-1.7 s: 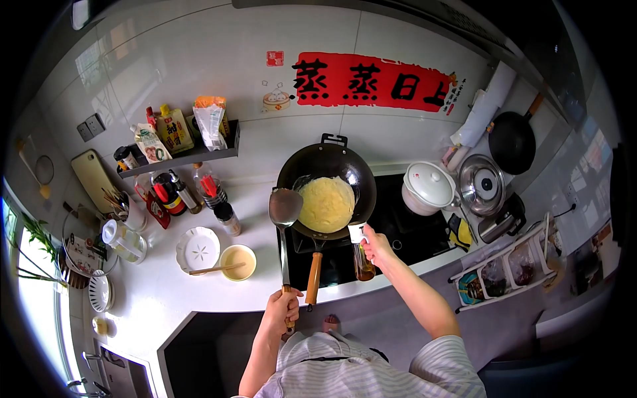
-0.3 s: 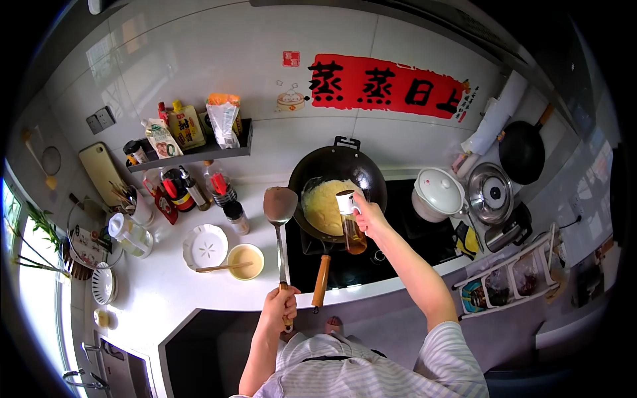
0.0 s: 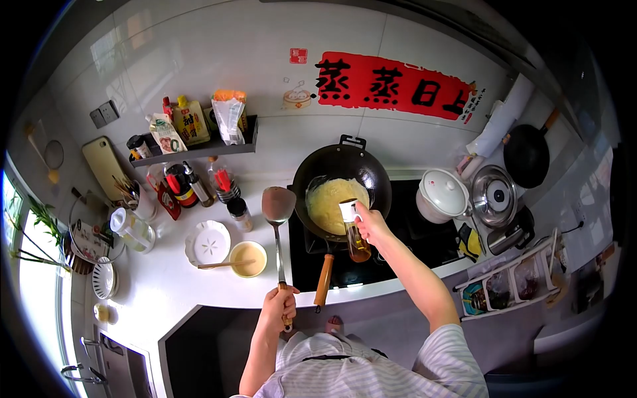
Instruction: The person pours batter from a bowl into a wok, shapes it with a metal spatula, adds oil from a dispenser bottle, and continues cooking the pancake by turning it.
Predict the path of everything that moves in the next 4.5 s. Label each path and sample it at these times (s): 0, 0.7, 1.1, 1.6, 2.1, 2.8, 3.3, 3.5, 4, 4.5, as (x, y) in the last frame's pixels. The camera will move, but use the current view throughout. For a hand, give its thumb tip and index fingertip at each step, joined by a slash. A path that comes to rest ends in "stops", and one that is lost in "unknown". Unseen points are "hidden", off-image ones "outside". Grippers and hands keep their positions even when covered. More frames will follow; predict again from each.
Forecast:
metal spatula with wooden handle: (279, 251) (286, 250) (239, 258) (185, 280) (183, 277) (338, 218) (403, 224) (416, 217) (414, 209) (395, 213)
glass oil dispenser bottle with white top: (355, 232) (381, 248) (326, 230) (259, 198) (250, 194) stops
left hand: (290, 291)/(296, 292) (293, 289)/(298, 292) (258, 295)/(262, 298) (209, 311)/(213, 313) (207, 308)/(211, 310) (371, 257)/(362, 243) (336, 270)/(317, 260) (338, 273)/(320, 267) (358, 276)/(348, 275) (361, 278)/(355, 274)
right hand: (357, 202)/(358, 220) (388, 222)/(386, 240) (330, 219)/(333, 229) (257, 195)/(257, 203) (250, 196)/(255, 200) (366, 278)/(364, 260) (423, 259)/(418, 254) (432, 250)/(427, 247) (430, 247)/(425, 246) (414, 252)/(410, 249)

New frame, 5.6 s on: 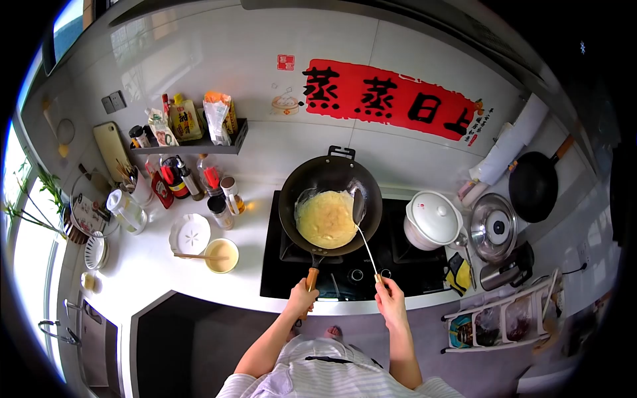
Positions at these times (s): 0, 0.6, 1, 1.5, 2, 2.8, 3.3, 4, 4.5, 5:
metal spatula with wooden handle: (364, 241) (375, 230) (366, 213) (371, 223) (355, 230) (348, 235) (356, 224) (363, 209) (340, 241) (331, 242)
black wok with wooden handle: (330, 205) (328, 205) (327, 205) (321, 205) stops
yellow pancake: (327, 219) (327, 219) (325, 220) (317, 219) stops
left hand: (316, 292)/(311, 288) (316, 293)/(312, 290) (309, 290)/(305, 287) (288, 285)/(285, 279) (284, 284)/(279, 277) (284, 284)/(278, 278) (284, 284)/(279, 279) (285, 285)/(279, 277) (292, 287)/(286, 280) (310, 293)/(303, 287)
right hand: (377, 283)/(375, 281) (388, 271)/(386, 265) (404, 245)/(406, 235) (401, 223)/(392, 219) (374, 220)/(376, 221) (366, 230)/(367, 230) (376, 225)/(378, 226) (383, 210)/(380, 208) (359, 230)/(360, 231) (351, 235)/(360, 237)

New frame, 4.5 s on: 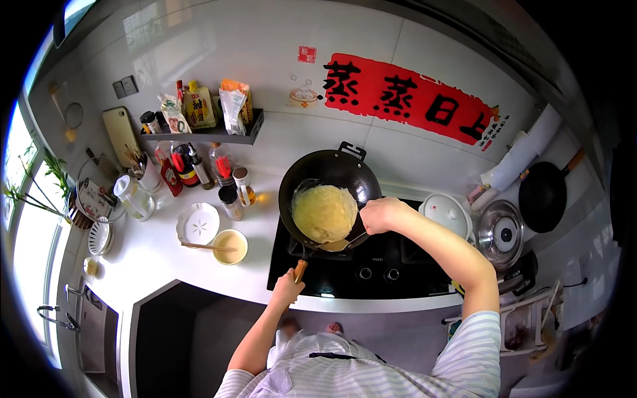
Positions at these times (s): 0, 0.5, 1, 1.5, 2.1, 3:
metal spatula with wooden handle: (354, 239) (345, 240) (334, 238) (318, 240) (361, 242) (384, 244)
black wok with wooden handle: (330, 200) (330, 201) (335, 201) (335, 201) (339, 204) (344, 205)
yellow pancake: (324, 214) (326, 214) (331, 213) (333, 213) (338, 218) (344, 220)
left hand: (301, 283)/(295, 275) (319, 289)/(312, 283) (332, 289)/(325, 284) (336, 288)/(328, 285) (353, 293)/(345, 287) (336, 296)/(330, 289)
right hand: (374, 229)/(375, 230) (366, 234)/(374, 236) (352, 242)/(355, 243) (336, 254)/(341, 255) (371, 275)/(363, 282) (386, 273)/(378, 277)

